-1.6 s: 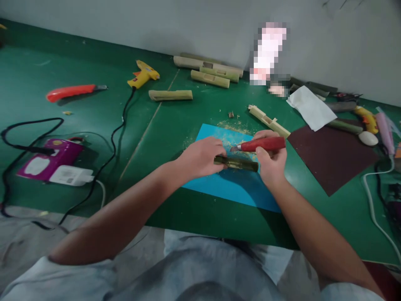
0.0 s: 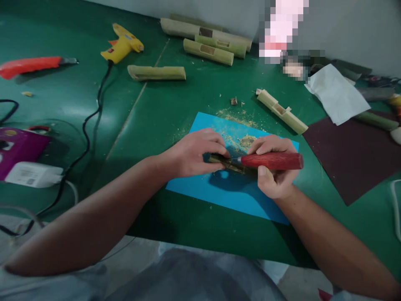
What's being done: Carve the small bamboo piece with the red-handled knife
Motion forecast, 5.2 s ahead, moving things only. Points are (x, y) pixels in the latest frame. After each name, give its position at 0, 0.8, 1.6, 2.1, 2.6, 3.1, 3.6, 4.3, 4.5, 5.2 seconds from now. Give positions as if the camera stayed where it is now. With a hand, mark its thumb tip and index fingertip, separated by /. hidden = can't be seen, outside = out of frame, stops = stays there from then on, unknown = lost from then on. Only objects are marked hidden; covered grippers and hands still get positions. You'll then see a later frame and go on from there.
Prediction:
red-handled carving knife: (266, 161) (270, 164) (269, 166) (269, 165) (270, 165) (269, 165) (275, 168) (269, 166) (274, 166) (270, 165)
right hand: (254, 166)/(259, 157) (243, 156)/(246, 165) (240, 158)/(244, 168) (242, 155)/(244, 166) (245, 155)/(244, 165) (243, 155)/(243, 166) (247, 157)/(247, 168) (242, 157)/(243, 166) (246, 155)/(247, 167) (242, 155)/(243, 166)

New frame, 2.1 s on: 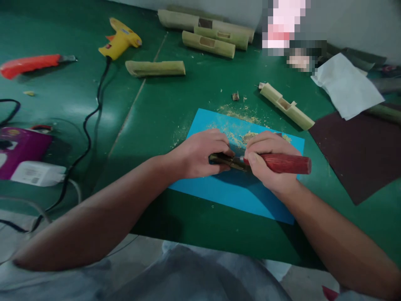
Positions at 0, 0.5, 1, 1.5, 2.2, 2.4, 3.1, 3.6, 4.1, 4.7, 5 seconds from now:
red-handled carving knife: (273, 163) (275, 162) (273, 163) (280, 166) (274, 164) (279, 164) (275, 163) (288, 163) (288, 166) (276, 165) (276, 164)
right hand: (245, 152)/(246, 164) (247, 152)/(247, 163) (246, 153)/(246, 164) (249, 155)/(249, 166) (245, 154)/(245, 164) (249, 153)/(250, 165) (245, 152)/(246, 163) (263, 150)/(260, 163) (257, 156)/(254, 162) (247, 155)/(248, 164) (248, 154)/(248, 163)

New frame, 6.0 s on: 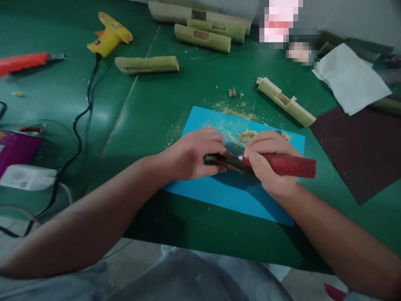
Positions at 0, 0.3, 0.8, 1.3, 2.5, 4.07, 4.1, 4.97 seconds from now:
red-handled carving knife: (276, 164) (275, 164) (289, 163) (276, 162) (289, 169) (292, 165) (295, 164) (291, 165)
right hand: (246, 152)/(245, 164) (244, 153)/(244, 165) (262, 150)/(258, 165) (247, 150)/(247, 163) (264, 153)/(260, 168) (268, 149)/(261, 166) (271, 149)/(262, 166) (267, 149)/(259, 166)

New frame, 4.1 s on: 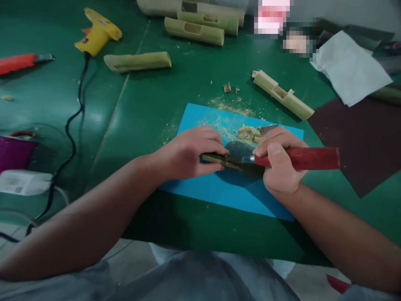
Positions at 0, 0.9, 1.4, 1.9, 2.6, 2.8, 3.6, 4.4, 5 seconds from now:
red-handled carving knife: (293, 159) (289, 160) (277, 158) (286, 158) (289, 157) (290, 157) (282, 165) (192, 21) (188, 112)
left hand: (224, 163)/(225, 159) (223, 163)/(225, 159) (224, 162)/(224, 160) (225, 164)/(226, 161) (225, 163)/(226, 160) (226, 165)/(226, 159) (233, 168)/(234, 146) outside/(157, 0) (175, 98)/(194, 103)
right hand: (267, 143)/(259, 162) (263, 144)/(256, 162) (246, 145)/(246, 159) (254, 147)/(250, 158) (258, 145)/(258, 161) (263, 143)/(258, 159) (251, 153)/(253, 151) (259, 149)/(280, 118) (248, 170)/(248, 159)

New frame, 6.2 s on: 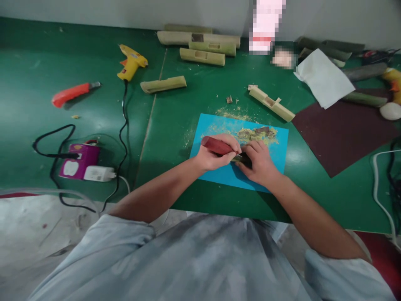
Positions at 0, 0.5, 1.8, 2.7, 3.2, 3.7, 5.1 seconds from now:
red-handled carving knife: (221, 148) (216, 148) (214, 151) (216, 153) (217, 152) (218, 151) (207, 148)
left hand: (240, 157)/(237, 154) (236, 149)/(232, 155) (233, 150)/(231, 156) (235, 154)/(233, 158) (238, 154)/(235, 158) (238, 153)/(236, 159) (229, 145)/(226, 155)

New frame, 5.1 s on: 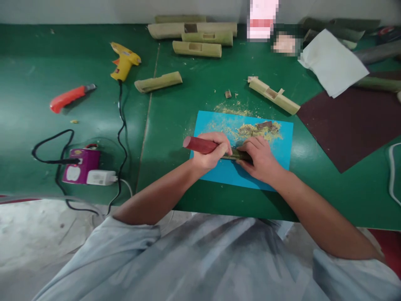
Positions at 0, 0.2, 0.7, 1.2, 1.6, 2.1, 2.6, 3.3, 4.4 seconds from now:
red-handled carving knife: (207, 147) (210, 148) (218, 149) (213, 151) (212, 158) (217, 139) (220, 130) (205, 151) (207, 152)
left hand: (230, 144)/(227, 154) (233, 146)/(232, 153) (240, 152)/(238, 159) (234, 150)/(233, 157) (234, 155)/(233, 161) (235, 141)/(234, 149) (238, 135)/(232, 142) (229, 146)/(229, 154) (230, 151)/(228, 156)

